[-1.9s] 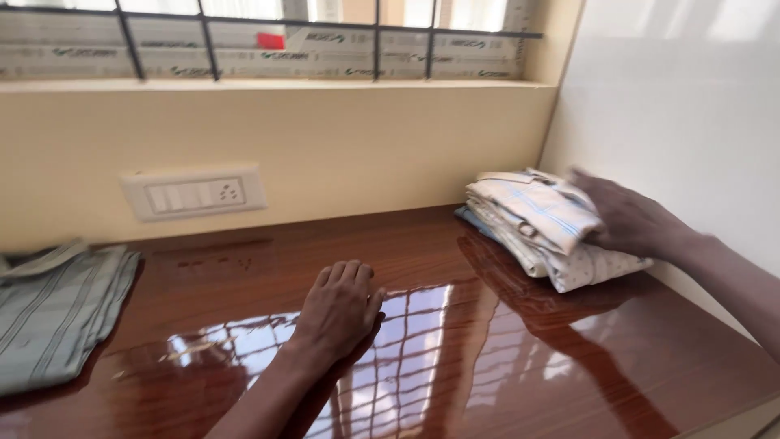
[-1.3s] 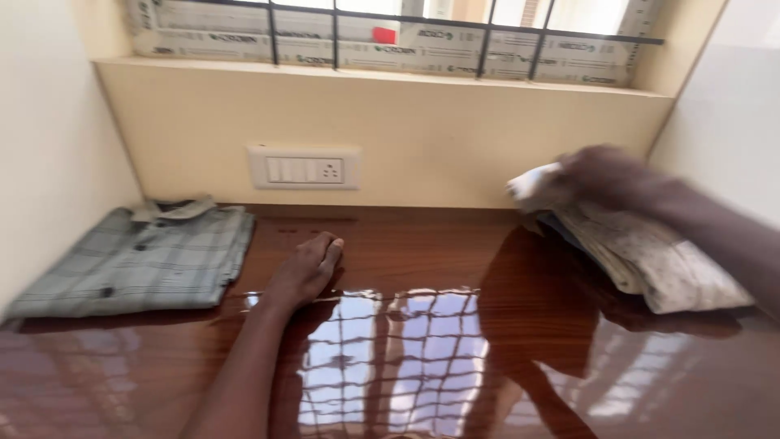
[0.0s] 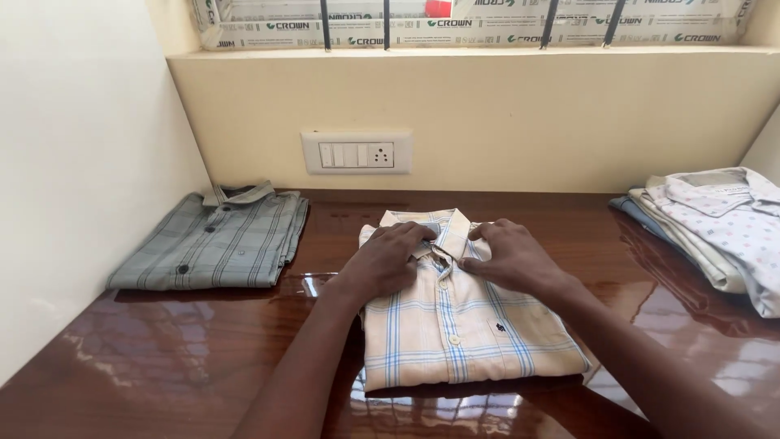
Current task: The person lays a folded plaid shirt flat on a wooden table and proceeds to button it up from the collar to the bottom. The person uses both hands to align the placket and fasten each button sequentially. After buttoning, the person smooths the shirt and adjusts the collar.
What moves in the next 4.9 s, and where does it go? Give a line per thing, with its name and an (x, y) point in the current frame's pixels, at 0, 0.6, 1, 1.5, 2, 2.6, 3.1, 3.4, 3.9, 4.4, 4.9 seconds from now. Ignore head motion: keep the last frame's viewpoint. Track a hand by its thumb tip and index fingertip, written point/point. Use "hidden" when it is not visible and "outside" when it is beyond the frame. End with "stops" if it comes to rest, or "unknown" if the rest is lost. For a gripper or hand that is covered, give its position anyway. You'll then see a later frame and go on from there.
cream and blue plaid shirt: (457, 305) (453, 308) (457, 306) (483, 346) (461, 303) (446, 300) (447, 319) (452, 332) stops
left hand: (411, 266)/(431, 239) (420, 230)/(416, 229) (387, 224)/(377, 214) (371, 227)/(380, 221) (373, 222)/(349, 214) (340, 207)/(341, 186) (428, 227)/(424, 208) (439, 239)/(435, 219) (447, 237)/(440, 226) (451, 233)/(443, 225) (450, 231)/(447, 227)
right hand: (460, 267)/(473, 241) (474, 231)/(476, 224) (478, 228)/(480, 225) (703, 168)/(690, 178) (522, 210)/(543, 198) (493, 221)/(512, 195) (436, 231)/(448, 224) (446, 237)/(451, 228) (457, 230)/(469, 229) (458, 224)/(465, 224) (458, 225)/(470, 221)

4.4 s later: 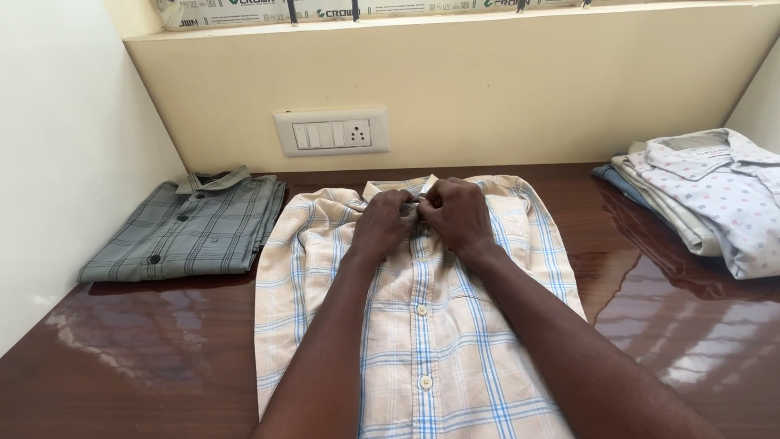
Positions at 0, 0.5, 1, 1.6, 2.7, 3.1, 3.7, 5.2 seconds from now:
left hand: (417, 211)/(410, 204) (416, 210)/(414, 206) (411, 215)/(415, 202) (409, 220)/(411, 209) (412, 216)/(409, 206) (412, 218)/(408, 210) (414, 211)/(414, 193) (408, 220)/(426, 193)
right hand: (423, 201)/(430, 201) (424, 202)/(437, 198) (420, 201)/(425, 211) (423, 213)/(423, 203) (416, 206)/(422, 205) (417, 207)/(424, 208) (424, 185)/(417, 201) (416, 219)/(435, 220)

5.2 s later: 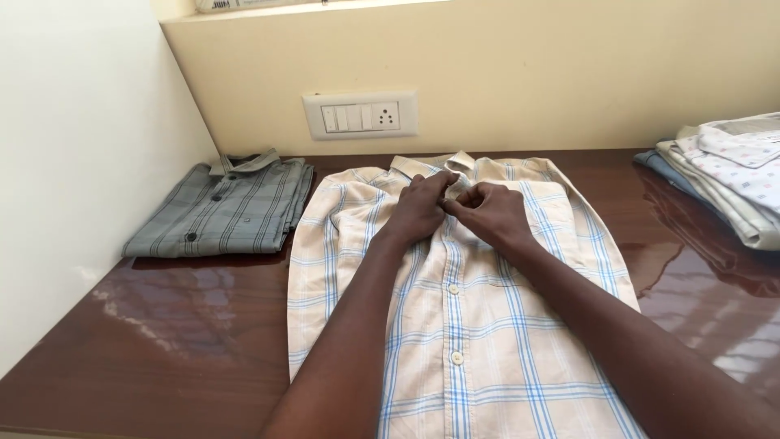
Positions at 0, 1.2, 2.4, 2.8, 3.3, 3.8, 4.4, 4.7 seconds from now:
cream and blue plaid shirt: (455, 302) (451, 306) (470, 297) (469, 297) (465, 299) stops
left hand: (435, 206)/(454, 179) (445, 194)/(445, 164) (453, 205)/(444, 195) (437, 197)/(435, 186) (460, 201)/(452, 195) (445, 216)/(446, 206) (450, 209)/(449, 206) (450, 206)/(447, 203)
right hand: (443, 205)/(462, 207) (462, 188)/(460, 201) (456, 169)/(457, 175) (461, 179)/(468, 178) (454, 212)/(471, 220) (448, 214)/(461, 215) (463, 204)/(465, 214) (460, 205)/(461, 207)

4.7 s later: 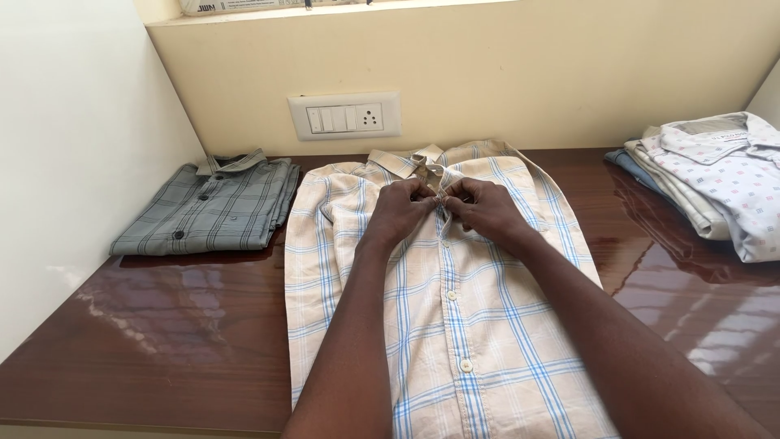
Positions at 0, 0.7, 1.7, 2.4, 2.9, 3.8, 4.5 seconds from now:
cream and blue plaid shirt: (451, 296) (450, 296) (453, 296) (431, 288) (451, 299) (443, 301) (441, 300)
left hand: (437, 201)/(433, 199) (430, 197)/(432, 199) (373, 233)/(340, 211) (371, 189)/(363, 163) (410, 182)/(421, 190) (435, 232)/(437, 220) (434, 223)/(431, 224)
right hand: (446, 200)/(447, 202) (442, 188)/(442, 198) (472, 232)/(469, 212) (453, 209)/(451, 189) (433, 233)/(457, 239) (442, 228)/(457, 243) (443, 224)/(444, 223)

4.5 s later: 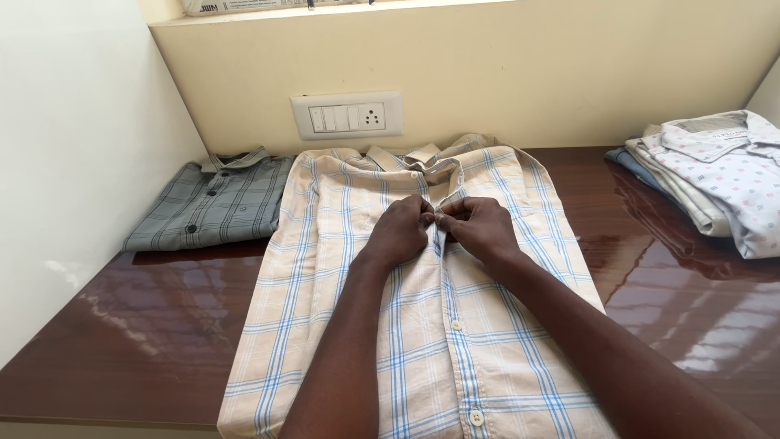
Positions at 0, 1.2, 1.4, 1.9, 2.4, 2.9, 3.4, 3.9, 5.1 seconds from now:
cream and blue plaid shirt: (436, 293) (436, 273) (439, 271) (435, 280) stops
left hand: (430, 218)/(427, 219) (424, 185)/(425, 177) (428, 179)/(426, 171) (434, 207)/(437, 204) (441, 217)/(441, 210) (445, 216)/(441, 214) (438, 209)/(438, 212) (428, 214)/(428, 217) (431, 240)/(428, 229)
right hand: (438, 219)/(439, 218) (451, 175)/(462, 179) (436, 215)/(450, 218) (443, 216)/(452, 215) (440, 215)/(455, 223) (448, 207)/(451, 228) (445, 210)/(446, 214) (442, 219)/(445, 214) (436, 238)/(455, 239)

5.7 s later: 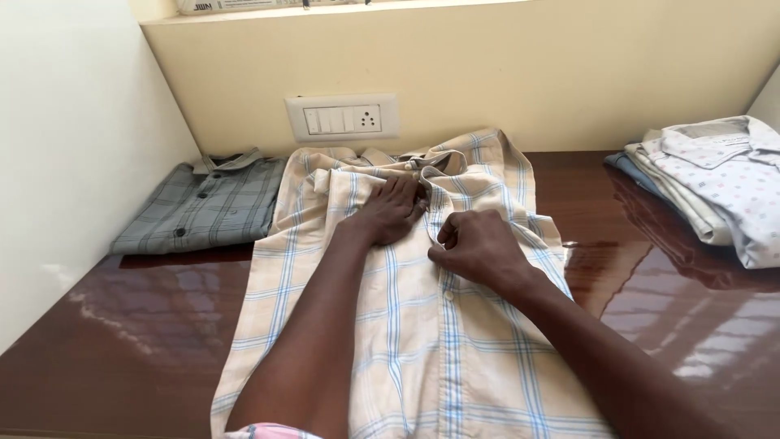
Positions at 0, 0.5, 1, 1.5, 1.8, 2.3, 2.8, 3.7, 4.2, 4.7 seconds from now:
left hand: (425, 203)/(416, 183) (422, 220)/(419, 217) (440, 247)/(437, 233) (433, 236)/(436, 230) (428, 230)/(431, 226) (431, 225)/(428, 204) (421, 237)/(431, 225) (421, 233)/(427, 224) (433, 251)/(436, 241) (435, 270)/(424, 235)
right hand: (435, 252)/(446, 242) (434, 242)/(441, 240) (443, 236)/(459, 241) (439, 225)/(446, 247) (433, 222)/(438, 229) (438, 214)/(438, 202) (445, 233)/(439, 222) (446, 217)/(453, 218) (435, 271)/(468, 276) (432, 274)/(461, 250)

